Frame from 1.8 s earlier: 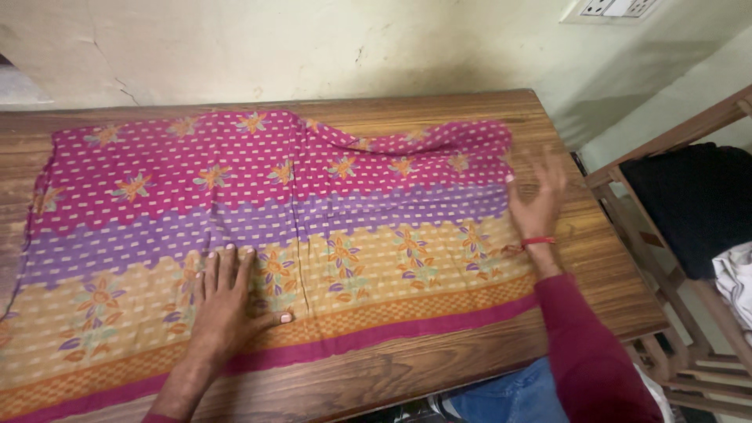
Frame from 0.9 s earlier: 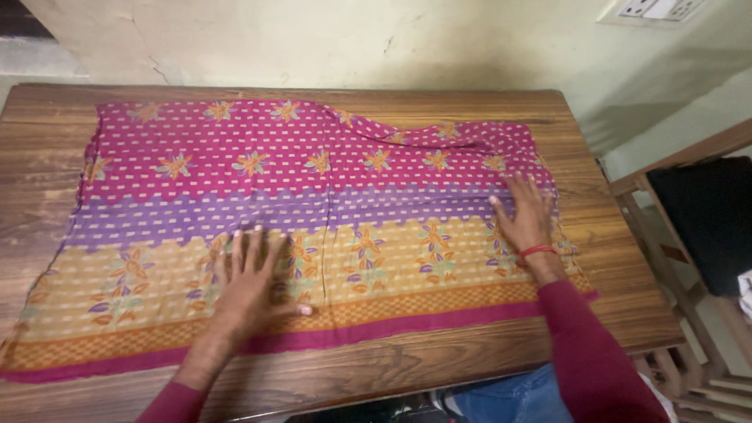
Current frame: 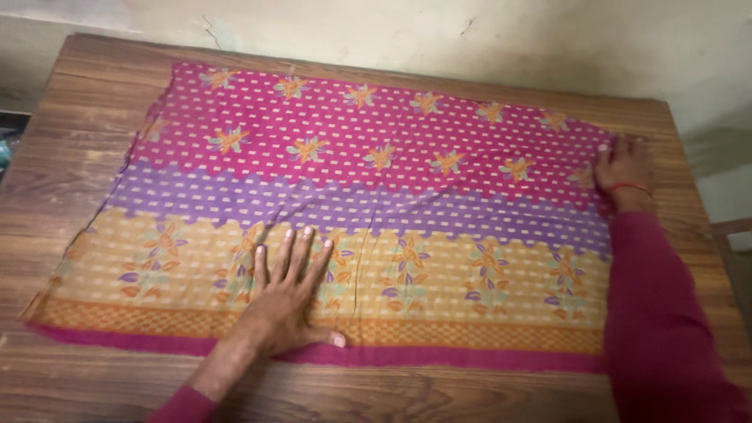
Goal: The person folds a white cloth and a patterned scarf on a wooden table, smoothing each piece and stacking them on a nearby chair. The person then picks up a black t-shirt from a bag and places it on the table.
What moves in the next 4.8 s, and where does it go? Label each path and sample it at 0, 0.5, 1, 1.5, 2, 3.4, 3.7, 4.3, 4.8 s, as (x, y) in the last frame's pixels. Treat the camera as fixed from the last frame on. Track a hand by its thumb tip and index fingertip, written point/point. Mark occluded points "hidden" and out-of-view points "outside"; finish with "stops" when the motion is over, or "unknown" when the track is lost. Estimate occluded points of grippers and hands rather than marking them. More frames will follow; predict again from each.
pink, purple and yellow patterned scarf: (358, 221) (362, 221) (369, 222) (371, 215) (369, 215) (364, 217) (360, 218) (363, 234) (377, 251)
left hand: (343, 352)/(327, 242) (345, 352)/(327, 240) (348, 348)/(331, 238) (349, 348)/(333, 235) (346, 349)/(329, 240) (346, 350)/(328, 239) (342, 355)/(327, 242) (305, 333)/(275, 237) (260, 348)/(227, 277)
right hand: (599, 146)/(616, 134) (627, 135)/(638, 125) (641, 139)/(648, 135) (619, 152)/(620, 143) (605, 171)/(615, 164) (560, 161)/(589, 143) (571, 200)/(601, 175) (603, 276)/(638, 248) (595, 288)/(626, 261)

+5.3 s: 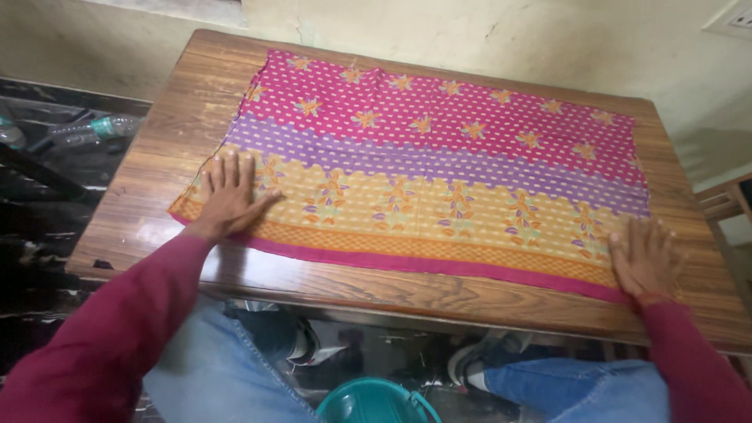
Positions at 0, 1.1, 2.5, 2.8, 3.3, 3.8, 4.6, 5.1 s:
pink, purple and yellow patterned scarf: (423, 176) (428, 178) (437, 182) (433, 171) (433, 174) (425, 176) (435, 210) (439, 193)
left hand: (281, 194)/(251, 154) (266, 206)/(238, 163) (245, 231)/(222, 169) unknown
right hand: (613, 240)/(636, 219) (642, 252)/(661, 231) (669, 260)/(685, 245) (703, 313)/(707, 302) (727, 335)/(715, 313) (732, 321)/(740, 316) outside (686, 252)/(689, 254)

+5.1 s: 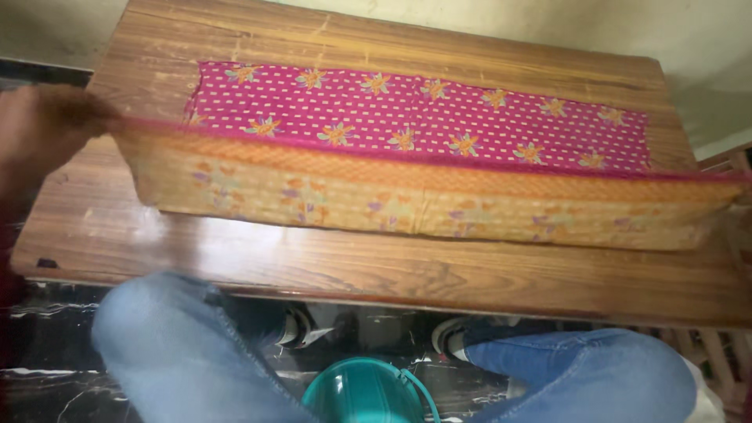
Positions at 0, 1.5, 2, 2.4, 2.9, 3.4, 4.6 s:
pink, purple and yellow patterned scarf: (417, 170) hidden hidden (406, 127) (417, 101) (409, 169) (407, 168)

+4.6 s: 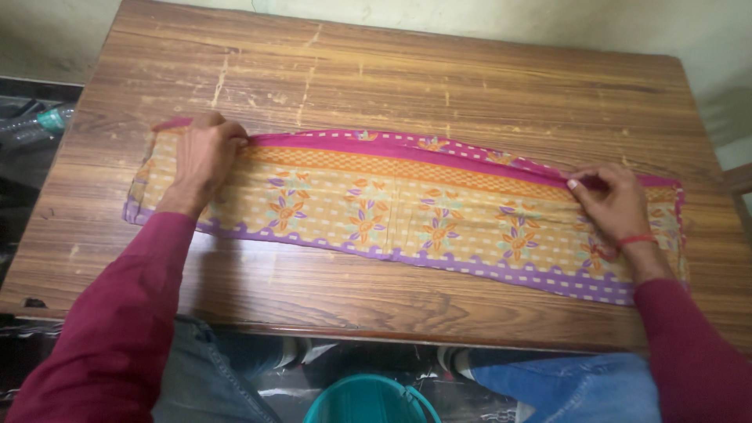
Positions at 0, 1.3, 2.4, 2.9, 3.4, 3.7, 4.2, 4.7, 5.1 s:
pink, purple and yellow patterned scarf: (402, 202) (400, 200) (403, 193) (401, 195) (406, 193) (407, 191) (406, 183) stops
left hand: (245, 142)/(245, 138) (235, 123)/(235, 125) (315, 124)/(321, 113) (406, 139)/(407, 136) (409, 146)/(408, 139) (409, 132)/(407, 132) (407, 118)/(402, 120) (400, 119)/(395, 116) (386, 142)/(379, 112)
right hand: (570, 186)/(574, 179) (586, 167)/(594, 169) (585, 159)/(592, 164) (592, 158)/(600, 158) (603, 155)/(611, 156) (603, 153)/(610, 156) (593, 152)/(601, 157) (584, 155)/(587, 154) (547, 170)/(569, 141)

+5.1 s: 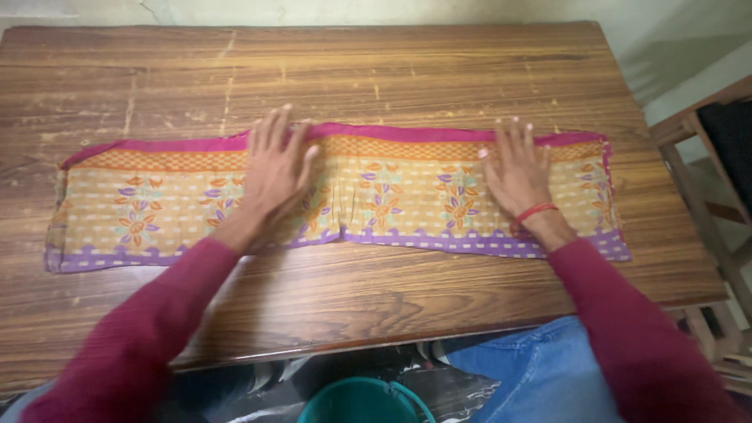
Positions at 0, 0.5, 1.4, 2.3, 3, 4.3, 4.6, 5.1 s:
pink, purple and yellow patterned scarf: (344, 188) (342, 195) (346, 194) (346, 190) (352, 189) (367, 176) (367, 178) (368, 171)
left hand: (314, 148)/(302, 118) (257, 175)/(241, 129) (154, 202)/(129, 160) (140, 201)/(101, 160) (126, 182)/(72, 147) (214, 193)/(194, 145) stops
right hand: (482, 152)/(500, 120) (491, 157)/(508, 122) (526, 159)/(546, 128) (502, 167)/(515, 133) (503, 166)/(513, 132) (533, 153)/(550, 121) (537, 147)/(560, 114) (516, 142)/(532, 111)

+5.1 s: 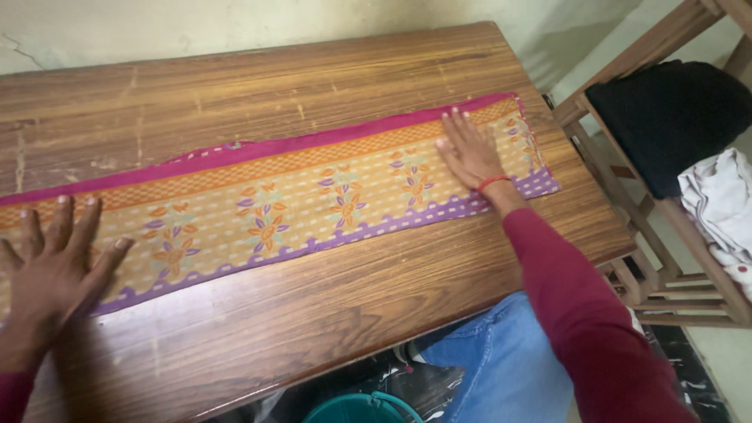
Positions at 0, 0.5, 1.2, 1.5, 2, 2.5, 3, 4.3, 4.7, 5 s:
pink, purple and yellow patterned scarf: (296, 195) (294, 200) (292, 202) (289, 205) (274, 212) (278, 210) (283, 210) (292, 201) stops
left hand: (125, 252)/(92, 200) (126, 253)/(94, 201) (122, 258)/(94, 205) (120, 260)/(89, 205) (246, 227)/(224, 173) (296, 215)/(270, 165) (299, 214)/(273, 164) (301, 210)/(273, 159) stops
right hand: (436, 144)/(445, 113) (473, 127)/(488, 99) (469, 135)/(481, 109) (494, 124)/(513, 103) (321, 185)/(333, 145) (306, 186)/(314, 146) (406, 156)/(420, 122) (480, 160)/(499, 131) (411, 188)/(423, 150) (459, 170)/(471, 138)

